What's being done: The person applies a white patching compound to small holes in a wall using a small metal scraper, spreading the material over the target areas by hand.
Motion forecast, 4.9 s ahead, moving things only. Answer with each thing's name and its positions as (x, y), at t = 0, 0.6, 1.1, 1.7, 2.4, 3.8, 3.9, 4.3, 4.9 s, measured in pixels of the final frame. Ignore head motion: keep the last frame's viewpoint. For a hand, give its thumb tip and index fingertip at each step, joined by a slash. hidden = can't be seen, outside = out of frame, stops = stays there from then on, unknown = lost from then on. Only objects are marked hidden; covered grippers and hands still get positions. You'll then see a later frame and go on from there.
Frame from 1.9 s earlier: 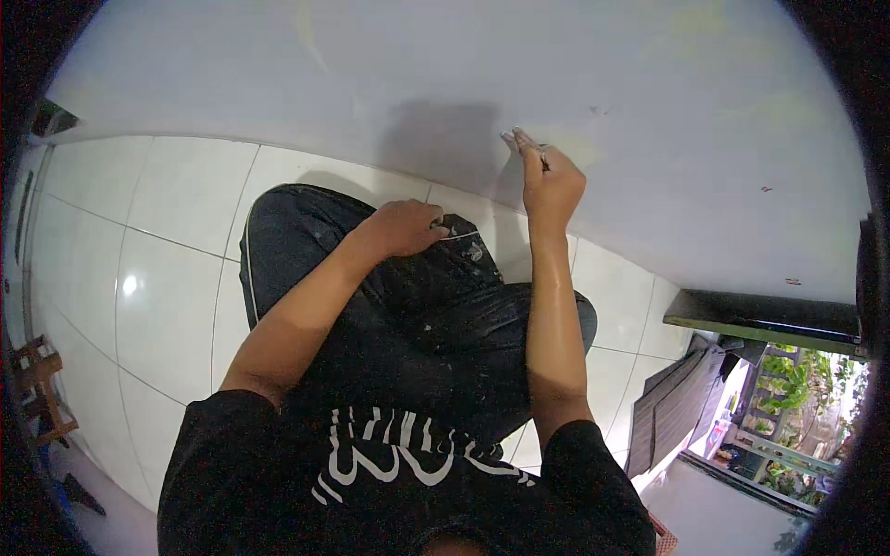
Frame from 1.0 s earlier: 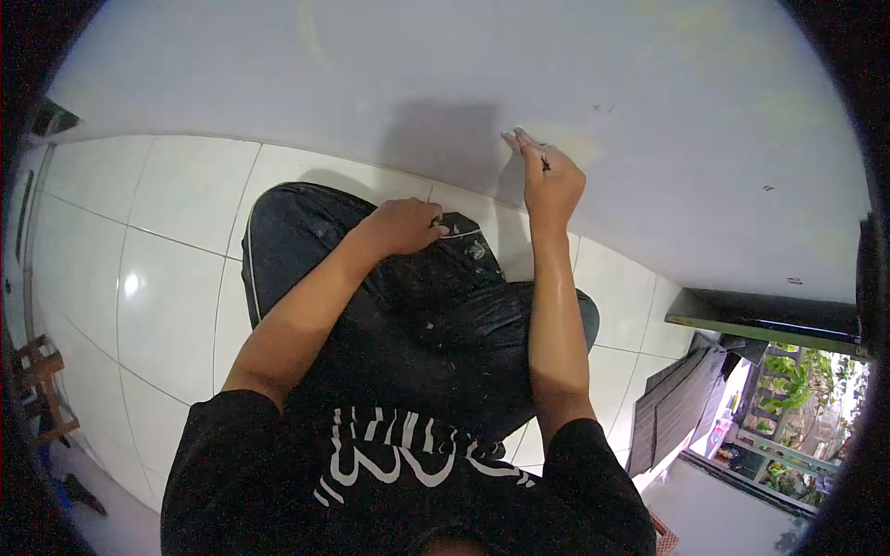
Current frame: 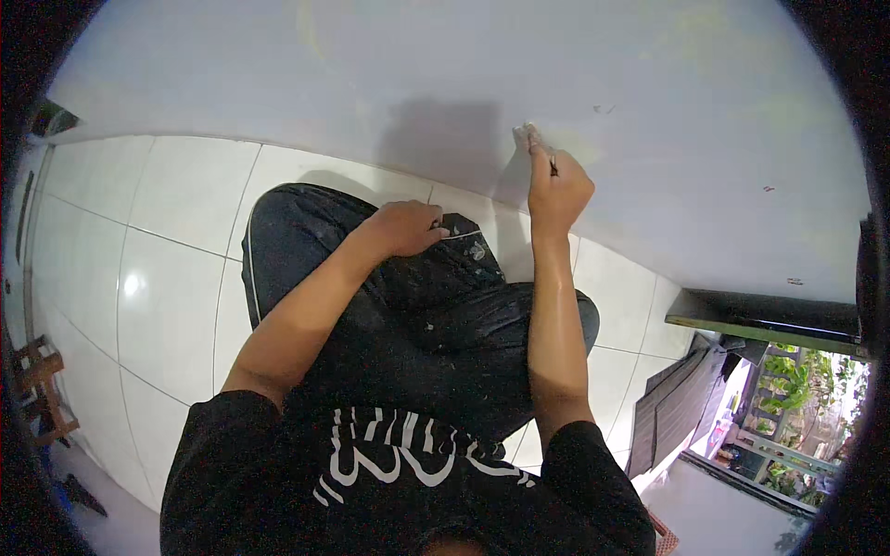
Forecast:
right hand: (538, 146)/(537, 152) (537, 140)/(544, 160) (538, 144)/(540, 158) (537, 141)/(542, 160) (537, 139)/(540, 156) (542, 139)/(543, 153) (536, 136)/(540, 154) (534, 141)/(537, 160) (533, 141)/(537, 171)

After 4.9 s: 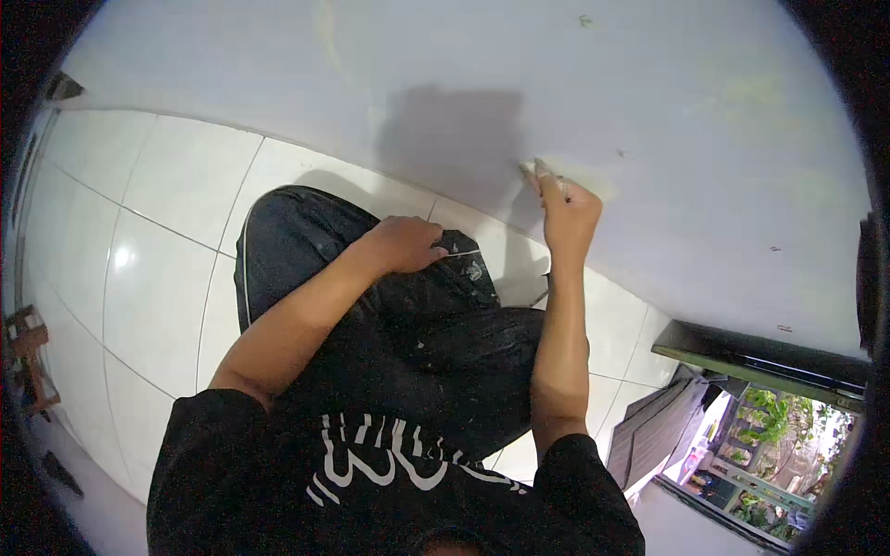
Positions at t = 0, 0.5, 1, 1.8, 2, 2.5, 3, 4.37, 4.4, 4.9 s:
folded piece of sandpaper: (533, 174) (527, 173) (530, 173) (484, 220) (482, 221) (472, 220) (522, 178) (539, 172) stops
left hand: (443, 255)/(429, 241) (444, 255)/(429, 242) (445, 254)/(430, 240) (474, 217)/(468, 208) (473, 222)/(468, 219) (465, 206)/(459, 212) (467, 215)/(457, 217) (464, 228)/(452, 224) stops
right hand: (548, 171)/(547, 202) (543, 170)/(545, 204) (544, 169)/(546, 205) (473, 221)/(494, 233) (472, 224)/(511, 238) (473, 215)/(492, 221) (532, 172)/(544, 196) (542, 169)/(547, 192) (545, 167)/(549, 188) (547, 164)/(554, 196)

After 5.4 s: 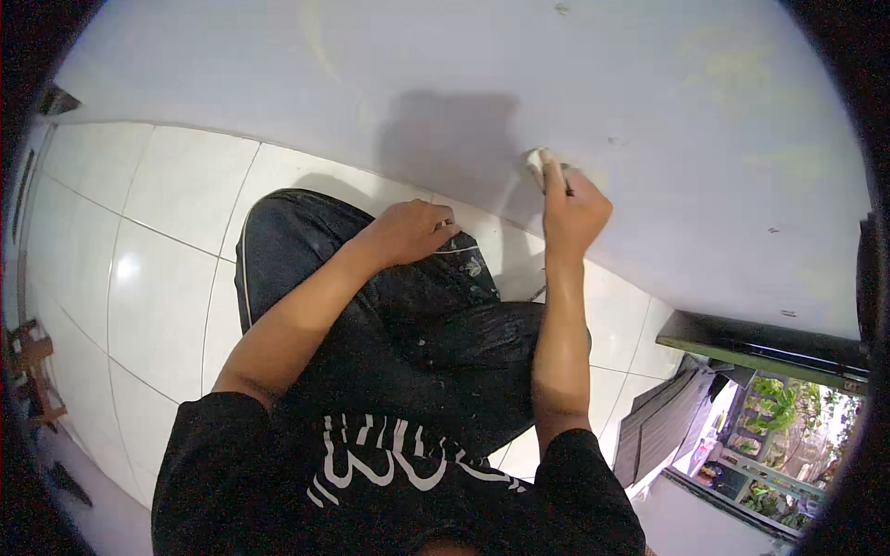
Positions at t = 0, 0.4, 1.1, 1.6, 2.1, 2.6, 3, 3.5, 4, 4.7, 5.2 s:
folded piece of sandpaper: (537, 164) (524, 168) (552, 165) (546, 164) (548, 162) (532, 165) (519, 170) (518, 165) (529, 166) (511, 168) (503, 177)
right hand: (550, 156)/(553, 189) (541, 159)/(547, 187) (560, 156)/(562, 189) (553, 158)/(556, 189) (554, 158)/(555, 188) (547, 160)/(550, 188) (528, 163)/(538, 188) (528, 159)/(539, 183) (531, 161)/(540, 185) (523, 159)/(534, 185) (515, 167)/(527, 182)

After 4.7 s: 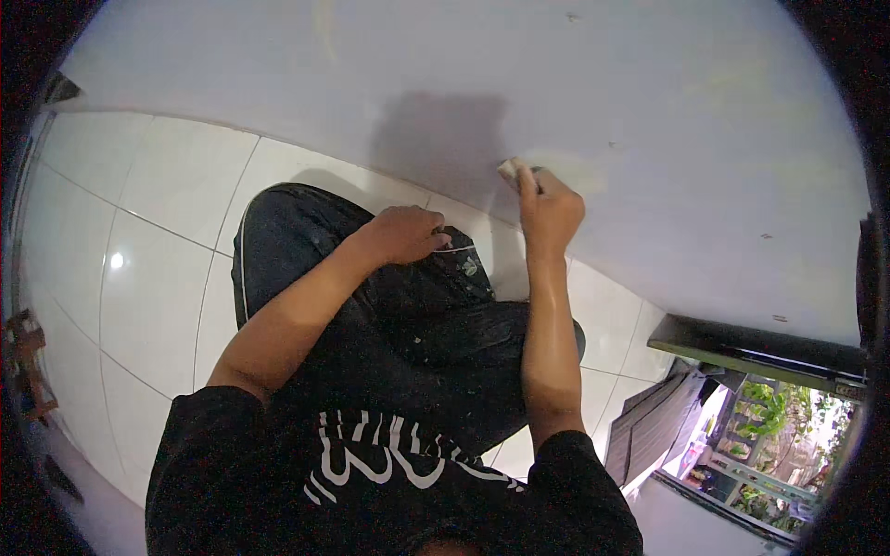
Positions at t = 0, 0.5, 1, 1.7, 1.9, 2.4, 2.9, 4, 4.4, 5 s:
folded piece of sandpaper: (510, 171) (502, 179) (508, 179) (511, 174) (519, 168) (523, 166) (525, 164) (472, 200) (467, 207) (526, 172)
left hand: (446, 240)/(434, 229) (447, 240)/(433, 231) (448, 241)/(432, 231) (445, 245)/(434, 231) (446, 243)/(434, 232) (445, 243)/(432, 231) (444, 244)/(429, 232) (465, 192)/(467, 182) (461, 193)/(456, 197) (458, 190)/(453, 192)
right hand: (524, 163)/(532, 188) (514, 170)/(525, 185) (523, 167)/(531, 187) (530, 161)/(537, 187) (530, 163)/(535, 186) (534, 160)/(538, 185) (542, 159)/(543, 186) (474, 192)/(500, 202) (463, 205)/(483, 209) (533, 166)/(538, 194)

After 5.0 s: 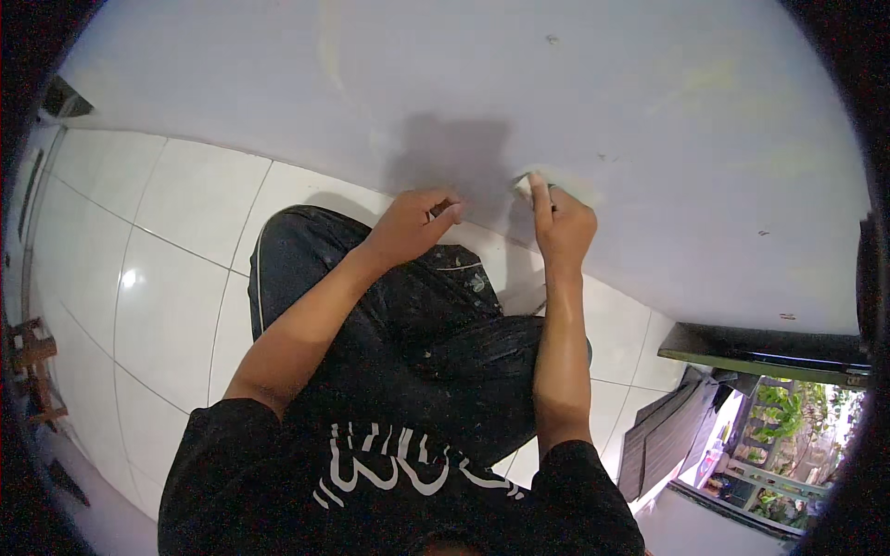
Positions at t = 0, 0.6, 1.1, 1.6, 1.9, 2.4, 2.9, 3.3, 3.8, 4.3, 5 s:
folded piece of sandpaper: (526, 186) (538, 181) (544, 183) (544, 188) (552, 186) (551, 186) (541, 186) (550, 179) (511, 190) (453, 195) (447, 217)
left hand: (461, 207)/(457, 209) (463, 221)/(460, 223) (461, 224)/(454, 226) (458, 226)/(452, 225) (454, 227)/(443, 228) (446, 237)/(435, 240) (443, 237)/(433, 236) (445, 241)/(434, 241) (445, 238)/(436, 237) (457, 204)/(458, 207) (455, 208)/(451, 211)
right hand: (532, 180)/(539, 207) (544, 176)/(550, 198) (548, 176)/(559, 206) (557, 182)/(571, 217) (563, 180)/(571, 208) (558, 178)/(565, 207) (550, 175)/(557, 200) (553, 175)/(559, 200) (516, 182)/(530, 204) (469, 195)/(476, 214) (455, 221)/(460, 229)

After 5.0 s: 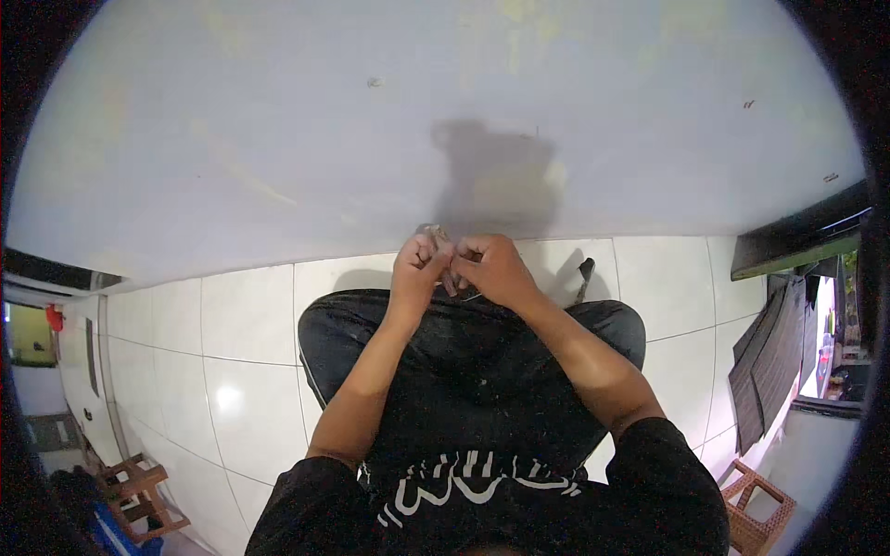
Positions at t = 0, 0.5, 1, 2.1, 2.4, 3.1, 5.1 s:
folded piece of sandpaper: (444, 256) (441, 246) (437, 248) (468, 263) (466, 265) (460, 264) (464, 249)
left hand: (446, 245)/(446, 248) (430, 238)/(442, 245) (423, 237)/(430, 241) (451, 258)/(449, 250) (445, 257)/(448, 254) (438, 261)/(438, 254) (433, 256)/(433, 237)
right hand: (450, 256)/(461, 260) (453, 239)/(458, 256) (448, 256)/(454, 265) (477, 245)/(478, 246) (483, 243)/(482, 246) (481, 251)/(476, 245) (488, 245)/(481, 235)

